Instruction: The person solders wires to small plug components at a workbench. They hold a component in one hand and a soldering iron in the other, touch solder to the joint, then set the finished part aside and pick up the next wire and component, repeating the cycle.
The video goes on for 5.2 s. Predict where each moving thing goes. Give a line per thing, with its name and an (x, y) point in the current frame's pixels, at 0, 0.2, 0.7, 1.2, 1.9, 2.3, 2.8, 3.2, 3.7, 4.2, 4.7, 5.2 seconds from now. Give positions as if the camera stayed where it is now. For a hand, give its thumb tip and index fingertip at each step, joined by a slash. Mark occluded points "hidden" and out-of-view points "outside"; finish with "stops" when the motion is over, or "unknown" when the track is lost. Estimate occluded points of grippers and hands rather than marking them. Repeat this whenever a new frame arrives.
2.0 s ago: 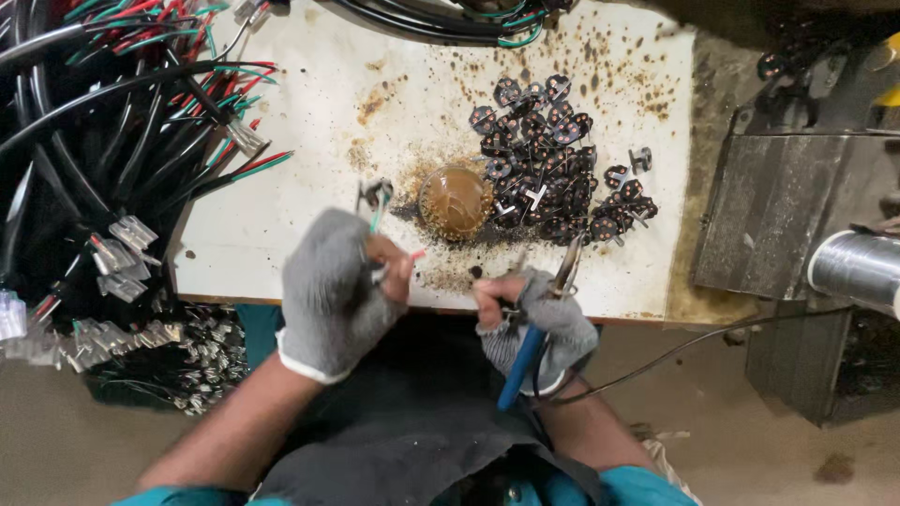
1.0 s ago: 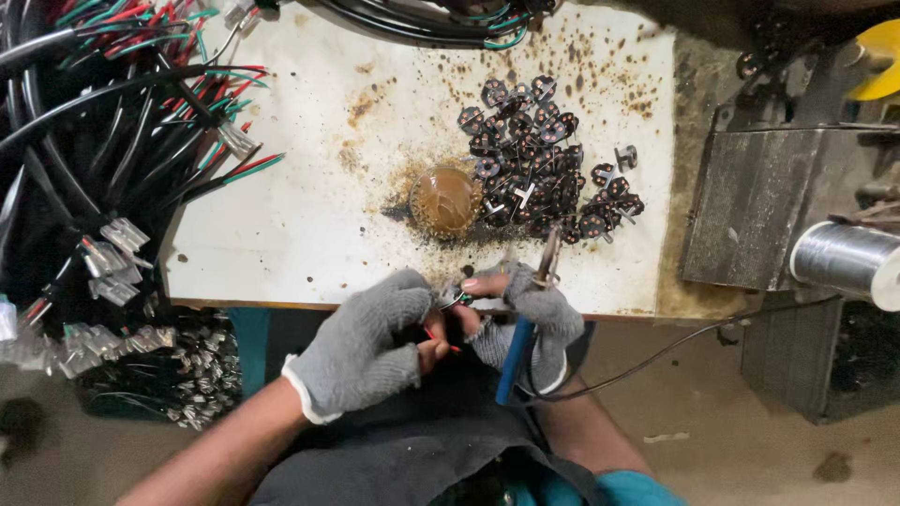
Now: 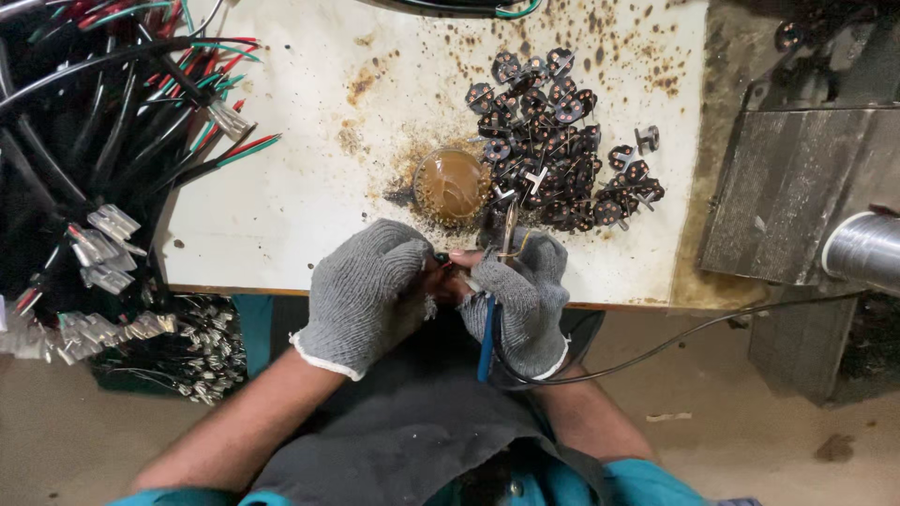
blue-handled soldering iron: (495, 298) (505, 318) (502, 342) (501, 348) (508, 343) (496, 346) (492, 346) (531, 311) (486, 317) (483, 309) (627, 286) (602, 296)
right hand: (443, 279)/(455, 256) (458, 331)/(483, 276) (475, 327)/(474, 305) (474, 327)/(470, 307) (482, 326)/(479, 304) (477, 341)/(466, 313) (467, 337)/(462, 315) (481, 293)/(489, 288) (452, 278)/(449, 278) (460, 284)/(461, 278) (552, 241)/(613, 243) (563, 249)/(591, 261)

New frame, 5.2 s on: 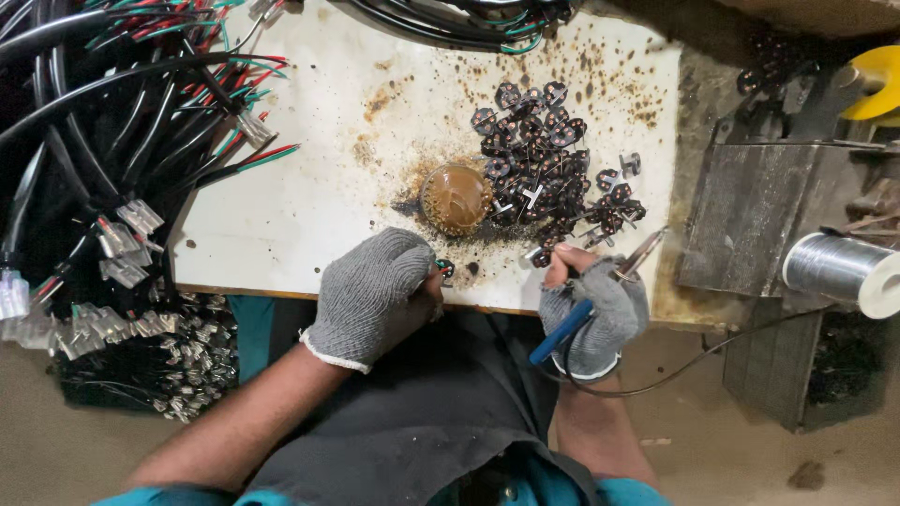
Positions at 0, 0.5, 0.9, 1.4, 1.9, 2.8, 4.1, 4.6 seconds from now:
blue-handled soldering iron: (593, 298) (527, 325) (512, 311) (483, 313) (501, 304) (491, 304) (497, 304) (549, 333)
black cable with red and green wires: (134, 73) (134, 73) (134, 73) (134, 73) (134, 73) (134, 73) (87, 45) (433, 322)
small round black plug component: hidden (478, 282) (469, 280) (466, 263) (465, 265) hidden (463, 269) (458, 274)
small round black plug component: (540, 257) (519, 257) (519, 257) hidden hidden hidden hidden hidden
left hand: (437, 272)/(422, 272) (437, 273)/(424, 270) (435, 273)/(423, 270) (434, 276)/(423, 272) (435, 274)/(421, 271) (431, 278)/(424, 269) (98, 170)/(93, 154) (406, 344)/(415, 328)
right hand: (559, 256)/(584, 266) (501, 281)/(514, 292) (471, 287)/(477, 277) (462, 296)/(454, 282) (462, 282)/(467, 278) (459, 282)/(449, 264) (456, 278)/(472, 283) (478, 323)/(492, 285)

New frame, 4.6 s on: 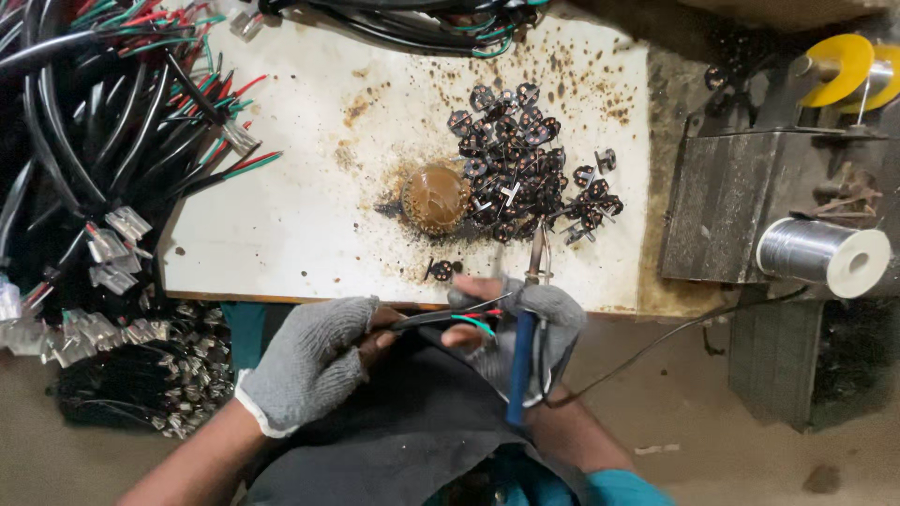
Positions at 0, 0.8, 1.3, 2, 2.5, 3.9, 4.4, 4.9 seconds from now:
blue-handled soldering iron: (527, 323) (530, 325) (531, 332) (526, 319) (517, 319) (494, 310) (495, 341) (492, 347)
black cable with red and green wires: (419, 320) (429, 305) (426, 323) (423, 317) (420, 326) (405, 288) (418, 277) (420, 277)
left hand: (389, 339)/(399, 325) (415, 319)/(412, 305) (434, 335)/(434, 327) (420, 328)/(420, 317) (417, 338)/(417, 324) (405, 299)/(399, 287) (416, 297)/(414, 281) (416, 288)/(409, 279)
right hand: (458, 315)/(472, 279) (458, 314)/(467, 312) (466, 324)/(468, 321) (448, 313)/(454, 303) (442, 324)/(459, 318) (435, 313)/(468, 288) (466, 331)/(475, 312) (466, 330)/(463, 309)

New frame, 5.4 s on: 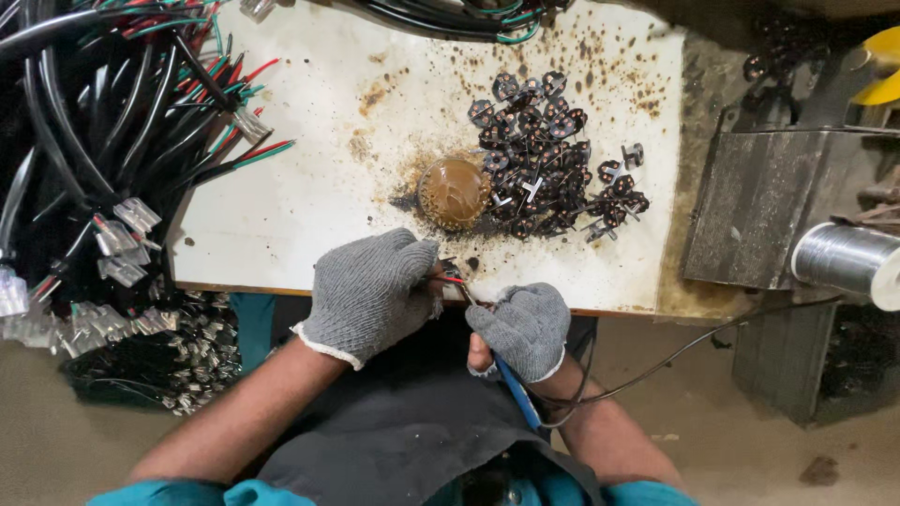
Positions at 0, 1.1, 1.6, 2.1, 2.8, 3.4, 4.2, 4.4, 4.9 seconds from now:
blue-handled soldering iron: (498, 354) (497, 357) (509, 341) (508, 343) (495, 358) (519, 308) (500, 308) stops
right hand: (474, 340)/(467, 316) (479, 338)/(469, 322) (483, 316)/(485, 299) (480, 325)/(487, 305) (469, 335)/(457, 324) (487, 288)/(507, 254) (457, 283)/(473, 276) (462, 285)/(463, 270) (461, 285)/(459, 265)

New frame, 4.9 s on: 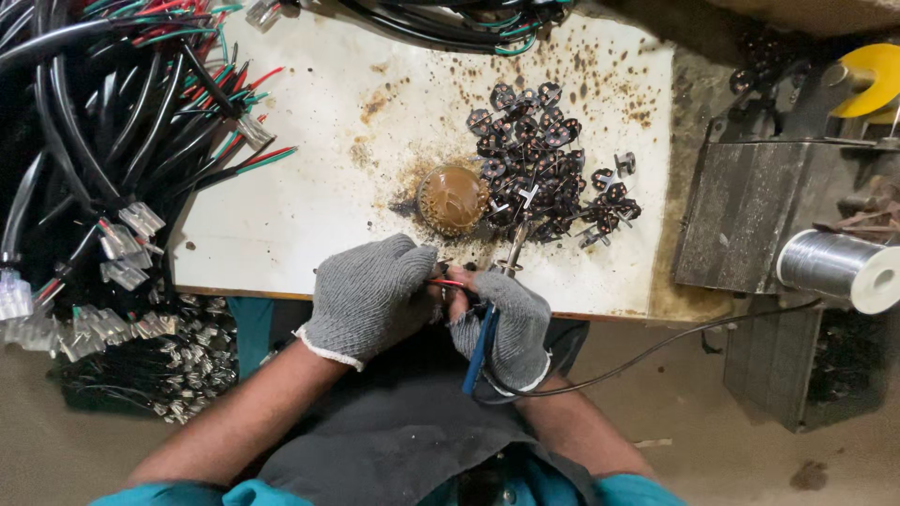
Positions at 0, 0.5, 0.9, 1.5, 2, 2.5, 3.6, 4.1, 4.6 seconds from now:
blue-handled soldering iron: (495, 309) (519, 315) (532, 318) (529, 320) (518, 332) (482, 311) (472, 318) (515, 326) (495, 302)
black cable with red and green wires: (436, 282) (439, 294) (432, 296) (431, 298) (425, 309) (399, 201) (375, 309) (422, 309) (423, 280)
small round black plug component: (440, 268) (447, 272) (448, 266) (441, 263) (419, 269) (398, 165) (402, 283) (448, 294) (441, 275)
left hand: (436, 290)/(427, 276) (443, 299)/(440, 299) (447, 310)/(438, 305) (449, 313)/(441, 310) (431, 313)/(417, 313) (415, 216)/(399, 213) (400, 324)/(386, 323) (444, 324)/(430, 326) (433, 295)/(416, 286)
right hand: (459, 289)/(458, 269) (462, 293)/(467, 274) (458, 303)/(469, 300) (454, 318)/(473, 312) (450, 316)/(457, 311) (461, 286)/(438, 276) (442, 295)/(432, 278) (449, 310)/(464, 286) (462, 282)/(454, 261)

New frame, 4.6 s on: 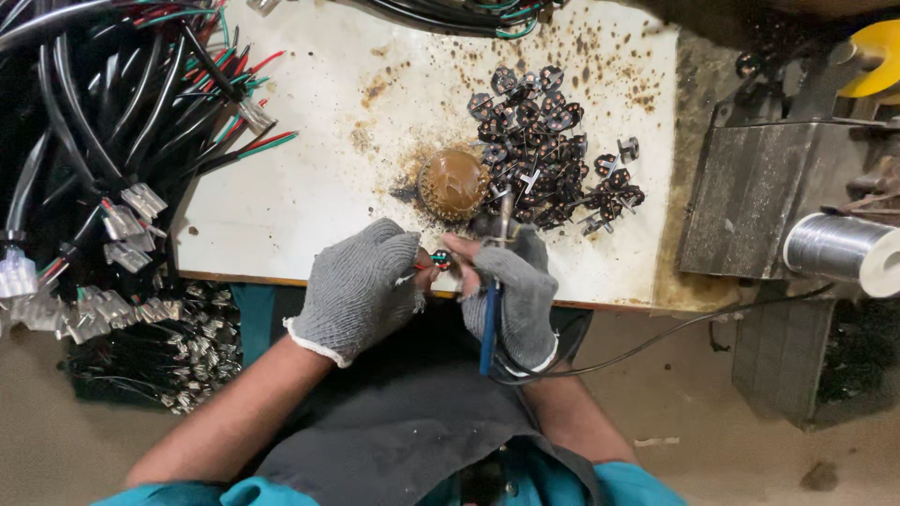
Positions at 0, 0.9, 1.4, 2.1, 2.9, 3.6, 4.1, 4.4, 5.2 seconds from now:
blue-handled soldering iron: (495, 285) (492, 288) (490, 290) (498, 338) (492, 341) (489, 342) (490, 344) (524, 308) (486, 306)
right hand: (463, 265)/(454, 244) (436, 273)/(451, 248) (438, 284)/(455, 251) (472, 319)/(473, 298) (470, 321)/(467, 305) (466, 328)/(464, 313) (464, 325)/(463, 306) (490, 310)/(494, 285) (459, 274)/(451, 276)

